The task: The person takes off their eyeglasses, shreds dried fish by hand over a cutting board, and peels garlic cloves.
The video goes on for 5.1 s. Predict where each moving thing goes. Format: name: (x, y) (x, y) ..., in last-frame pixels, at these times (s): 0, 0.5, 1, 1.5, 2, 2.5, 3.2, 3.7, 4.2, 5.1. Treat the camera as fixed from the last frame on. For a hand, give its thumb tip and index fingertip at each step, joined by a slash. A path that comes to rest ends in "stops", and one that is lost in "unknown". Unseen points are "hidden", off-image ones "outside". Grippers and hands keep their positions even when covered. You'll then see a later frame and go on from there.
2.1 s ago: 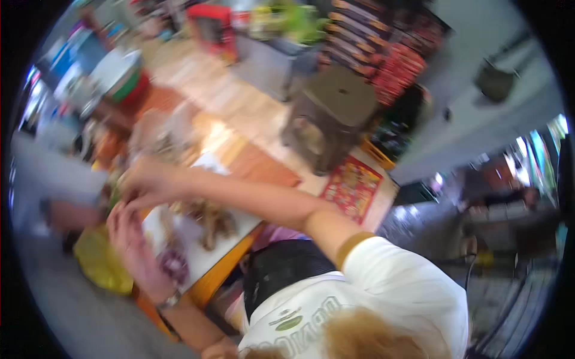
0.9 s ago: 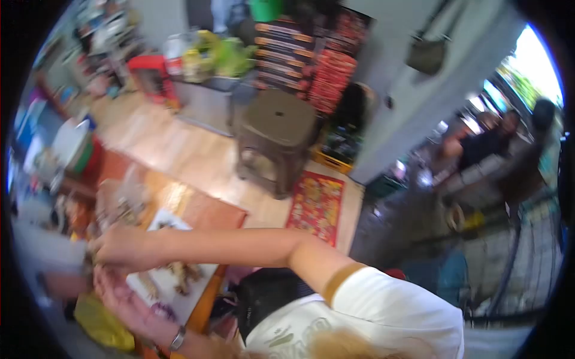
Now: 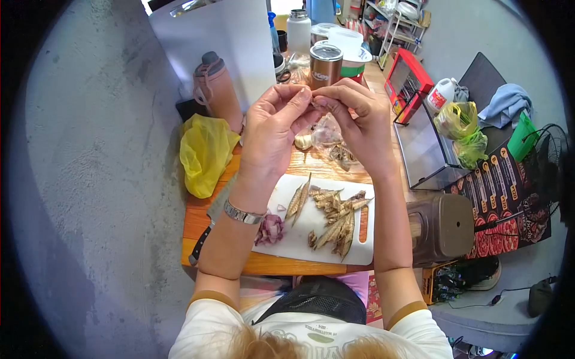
small dried fish piece: (312, 101) (324, 88) (321, 88) (327, 87) (331, 89) (350, 89) (337, 90) (324, 88) (328, 93) (342, 117)
left hand: (302, 90)/(303, 89) (312, 85)/(314, 84) (310, 89)/(311, 89) (312, 89)/(315, 86) (313, 91)/(315, 87) (314, 93)/(316, 86) (317, 92)/(317, 84) (303, 88)/(306, 82) (308, 93)/(313, 86) (329, 113)/(329, 111)
right hand: (321, 102)/(320, 95) (330, 94)/(328, 88) (325, 97)/(325, 91) (332, 94)/(331, 88) (334, 96)/(336, 91) (338, 104)/(342, 92) (341, 97)/(343, 93) (350, 116)/(351, 115) (364, 132)/(363, 132) (348, 122)/(346, 116)

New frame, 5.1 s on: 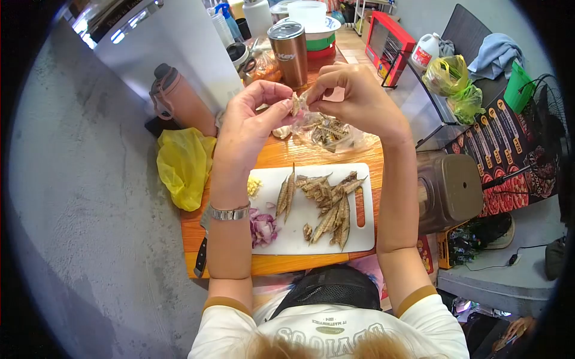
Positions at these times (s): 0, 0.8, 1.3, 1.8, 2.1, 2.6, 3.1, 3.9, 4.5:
small dried fish piece: (298, 104) (295, 104) (295, 106) hidden hidden hidden hidden (294, 210) (294, 210)
dried fish fillet piece: hidden hidden hidden hidden hidden hidden hidden (313, 175) (272, 180)
left hand: (290, 100)/(291, 96) (291, 103)/(291, 94) (292, 107)/(291, 97) (280, 190)/(280, 188) (291, 204)/(289, 197) (332, 198)/(332, 179) (325, 201)/(325, 189) (318, 185)/(317, 167) (277, 183)/(269, 149)
right hand: (316, 104)/(312, 97) (308, 110)/(310, 102) (317, 102)/(321, 98) (332, 106)/(333, 102) (335, 100)/(332, 99) (339, 97)/(341, 83) unknown

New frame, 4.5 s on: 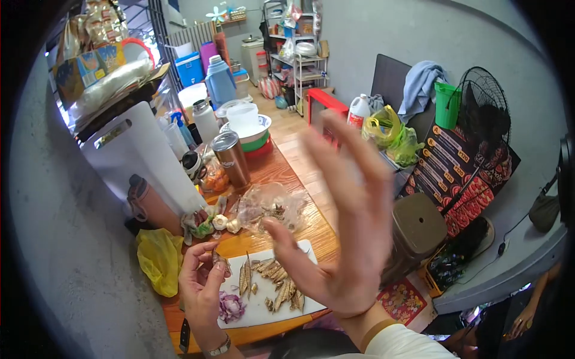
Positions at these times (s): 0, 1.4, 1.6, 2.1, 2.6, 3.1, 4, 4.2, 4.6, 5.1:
dried fish fillet piece: (220, 263) (228, 243) (229, 244) (233, 244) (232, 245) (239, 245) (233, 245) (237, 246) (235, 248) (243, 245)
left hand: (223, 264)/(215, 242) (232, 246)/(227, 238) (237, 246)/(232, 238) (237, 247)/(230, 240) (239, 249)/(234, 241) (244, 252)/(238, 243) (238, 250)/(233, 242) (240, 251)/(235, 242) (239, 252)/(238, 241) (242, 253)/(242, 243)
right hand: (276, 216)/(297, 131) (237, 239)/(235, 234) (238, 239)/(237, 236) (240, 240)/(235, 234) (243, 243)/(235, 238) (278, 210)/(278, 208) (296, 207)/(297, 206) (275, 220)/(270, 213) (257, 257)/(245, 249) (248, 242)/(251, 238)

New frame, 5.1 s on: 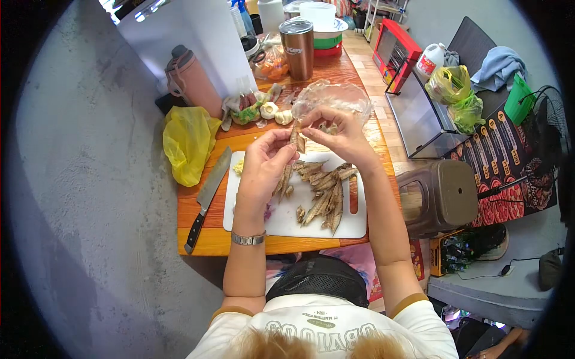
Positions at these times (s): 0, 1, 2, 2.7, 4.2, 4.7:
right hand: (304, 135)/(309, 130) (298, 141)/(296, 132) (302, 146)/(295, 136) (304, 151)/(294, 142) (298, 147)/(298, 140) (300, 148)/(298, 142)

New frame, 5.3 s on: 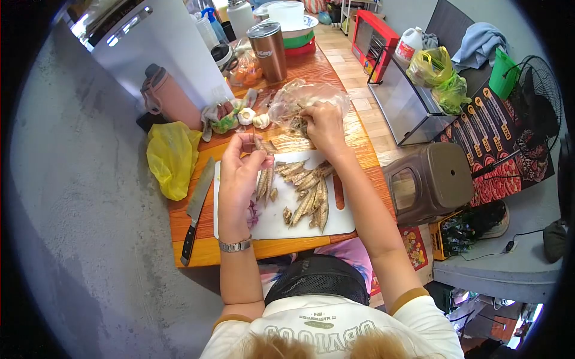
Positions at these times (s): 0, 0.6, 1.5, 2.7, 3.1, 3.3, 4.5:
right hand: (306, 118)/(302, 114) (321, 114)/(321, 114) (273, 137)/(272, 134) (272, 137)/(271, 135) (272, 141)/(269, 133) stops

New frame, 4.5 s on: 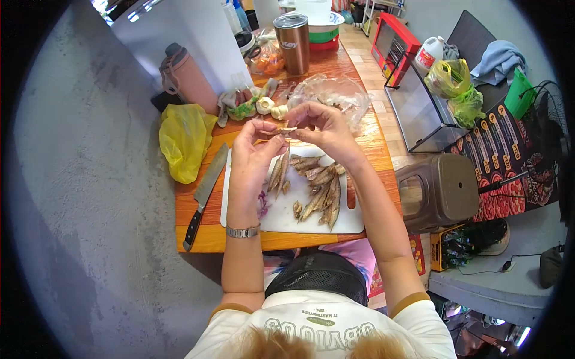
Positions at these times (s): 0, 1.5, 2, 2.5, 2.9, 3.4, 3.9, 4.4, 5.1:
dried fish fillet piece: (286, 131) (276, 129) (278, 130) (273, 136) (281, 161) (281, 165) hidden hidden hidden
dried fish strip: (306, 161) (306, 161) (306, 161) (306, 161) (306, 161) (306, 161) (306, 161) (313, 163) (284, 136)
left hand: (283, 136)/(276, 128) (267, 127)/(264, 119) (268, 127)/(266, 120) (267, 132)/(265, 125) (279, 153)/(278, 149) (283, 158)/(282, 153) (296, 162)/(295, 160) (308, 175)/(305, 170) (280, 139)/(275, 134)
right hand: (291, 133)/(288, 121) (286, 133)/(285, 131) (291, 131)/(288, 131) (311, 114)/(313, 114) (339, 110)/(341, 110) (341, 107)/(340, 105) (343, 109)/(341, 106) (330, 108)/(328, 102) (287, 138)/(287, 133)

